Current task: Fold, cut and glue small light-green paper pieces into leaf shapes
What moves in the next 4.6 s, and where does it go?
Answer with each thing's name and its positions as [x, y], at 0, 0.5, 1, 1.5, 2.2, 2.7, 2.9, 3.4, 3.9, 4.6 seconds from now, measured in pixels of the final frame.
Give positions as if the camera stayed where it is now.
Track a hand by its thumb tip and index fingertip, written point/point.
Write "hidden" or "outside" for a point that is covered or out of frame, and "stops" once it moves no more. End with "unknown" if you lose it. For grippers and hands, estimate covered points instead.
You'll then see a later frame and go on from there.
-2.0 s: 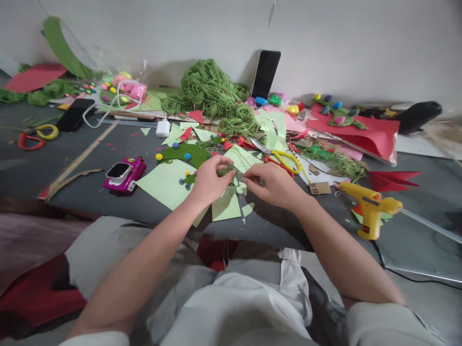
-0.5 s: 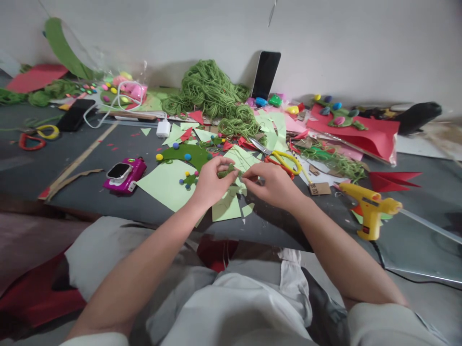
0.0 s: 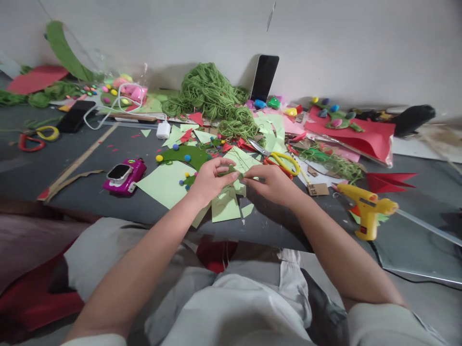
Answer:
left hand: [240, 173]/[234, 167] [238, 184]/[237, 174] [238, 172]/[233, 164] [244, 189]/[240, 177] [238, 173]/[233, 165] [244, 176]/[238, 169] [244, 179]/[238, 171] [242, 175]/[237, 171] [238, 173]/[236, 169] [223, 168]/[227, 162]
right hand: [244, 181]/[242, 184] [244, 182]/[245, 184] [244, 179]/[242, 183] [245, 181]/[242, 184] [244, 180]/[244, 184] [246, 181]/[247, 187] [245, 182]/[245, 188] [243, 182]/[246, 188] [246, 182]/[246, 185] [280, 171]/[283, 165]

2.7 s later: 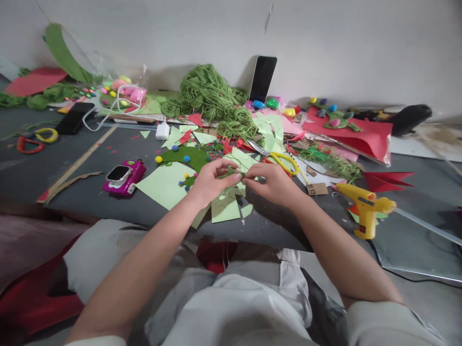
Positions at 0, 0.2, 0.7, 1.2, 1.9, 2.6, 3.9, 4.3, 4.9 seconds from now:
small green leaf-shaped piece: [231, 172] [230, 174] [230, 174] [228, 172] [224, 166] [206, 156] [210, 169] [208, 167] [206, 166]
scissors with yellow and orange handles: [273, 159] [273, 159] [273, 159] [273, 159] [269, 158] [261, 161] [250, 170] [250, 170] [252, 166]
left hand: [243, 176]/[237, 169] [243, 179]/[237, 172] [241, 176]/[236, 172] [237, 174]/[235, 169] [222, 169]/[226, 162] [200, 162]/[204, 151] [200, 169]/[206, 162] [199, 170]/[206, 161] [203, 171]/[205, 161]
right hand: [245, 181]/[246, 187] [244, 182]/[245, 188] [242, 183]/[245, 188] [245, 182]/[245, 186] [279, 171]/[282, 165] [271, 169]/[269, 160] [259, 178]/[257, 172] [262, 177]/[259, 173] [260, 173]/[259, 164]

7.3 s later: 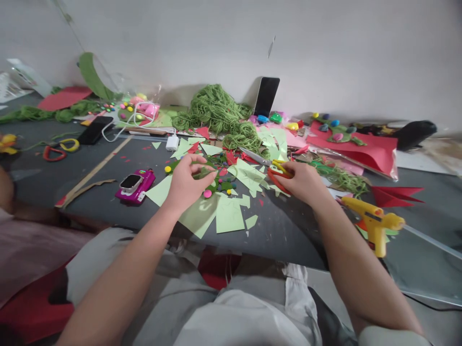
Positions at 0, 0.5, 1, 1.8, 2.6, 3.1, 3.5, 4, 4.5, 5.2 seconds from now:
small green leaf-shaped piece: [206, 170] [216, 173] [232, 183] [234, 191] [235, 190] [235, 187] [235, 187] [234, 182] stops
scissors with yellow and orange handles: [270, 167] [279, 170] [283, 174] stops
left hand: [216, 175]/[204, 165] [227, 178]/[214, 170] [241, 190]/[231, 180] [243, 197]/[235, 186] [243, 198]/[236, 188] [245, 194]/[237, 185] [246, 194]/[238, 186] [243, 186]/[233, 179] [245, 188]/[234, 181] [244, 188]/[233, 183]
right hand: [271, 177]/[280, 178] [286, 178]/[287, 173] [246, 187]/[242, 188] [250, 196]/[249, 198] [250, 195]/[249, 197] [248, 190]/[248, 193] [249, 190]/[249, 193] [248, 184]/[246, 183] [246, 186]/[244, 187] [246, 187]/[243, 188]

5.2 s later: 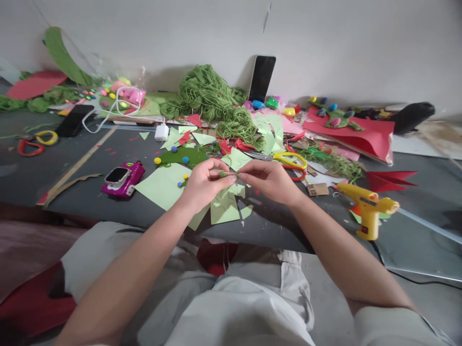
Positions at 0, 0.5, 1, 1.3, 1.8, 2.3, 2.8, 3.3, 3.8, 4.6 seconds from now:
small green leaf-shaped piece: [227, 174] [227, 175] [227, 174] [227, 175] [229, 176] [226, 173] [228, 179] [229, 186] [229, 183] [233, 180]
left hand: [238, 178]/[226, 173] [238, 179]/[226, 174] [238, 180]/[227, 175] [238, 180]/[227, 174] [240, 182]/[229, 175] [238, 176]/[226, 170] [239, 186]/[230, 178] [240, 201]/[233, 189] [242, 192]/[231, 182] [246, 186]/[234, 178]
right hand: [240, 177]/[237, 178] [239, 178]/[236, 178] [237, 180]/[236, 179] [242, 178]/[237, 176] [241, 181]/[239, 182] [241, 178]/[240, 180] [242, 187]/[241, 189] [242, 193]/[240, 198] [244, 184]/[241, 188] [354, 211]/[365, 213]

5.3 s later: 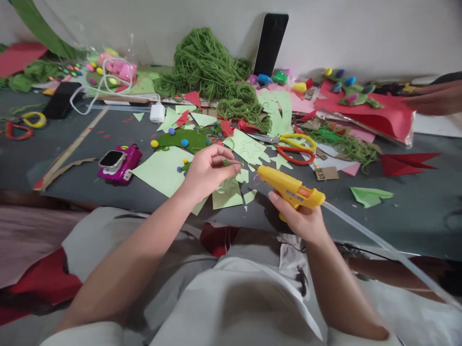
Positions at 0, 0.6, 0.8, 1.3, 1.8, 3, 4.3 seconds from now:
small green leaf-shaped piece: [230, 163] [233, 164] [233, 164] [233, 164] [232, 164] [224, 155] [225, 163]
yellow hot glue gun: [290, 190] [285, 190] [285, 190] [284, 191] [284, 191] [377, 194] [377, 194]
left hand: [244, 167]/[231, 161] [246, 169]/[233, 162] [245, 169]/[234, 163] [246, 169]/[233, 162] [246, 170]/[234, 162] [238, 160]/[228, 155] [228, 167]/[230, 160]
right hand: [270, 193]/[272, 189] [266, 195]/[265, 194] [266, 196]/[265, 195] [265, 196]/[264, 196] [265, 196]/[264, 196] [352, 200]/[370, 211] [243, 164]/[240, 165]

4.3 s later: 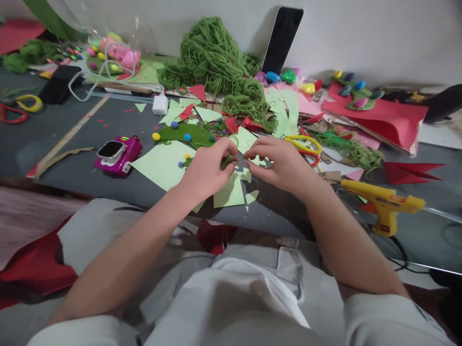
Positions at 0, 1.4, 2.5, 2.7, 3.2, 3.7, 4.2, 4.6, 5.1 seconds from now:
small green leaf-shaped piece: [229, 161] [237, 165] [236, 168] [236, 168] [236, 166] [233, 163] stops
left hand: [232, 165]/[234, 158] [248, 172]/[243, 164] [247, 177]/[241, 168] [247, 177]/[241, 168] [245, 173]/[240, 165] [239, 168]/[240, 162] [244, 166]/[236, 158] stops
right hand: [248, 164]/[244, 165] [251, 172]/[249, 171] [253, 177]/[248, 177] [253, 177]/[249, 177] [255, 162]/[250, 164] [255, 159]/[253, 162] [254, 152]/[255, 162] [267, 169]/[269, 167] [263, 164]/[268, 161]

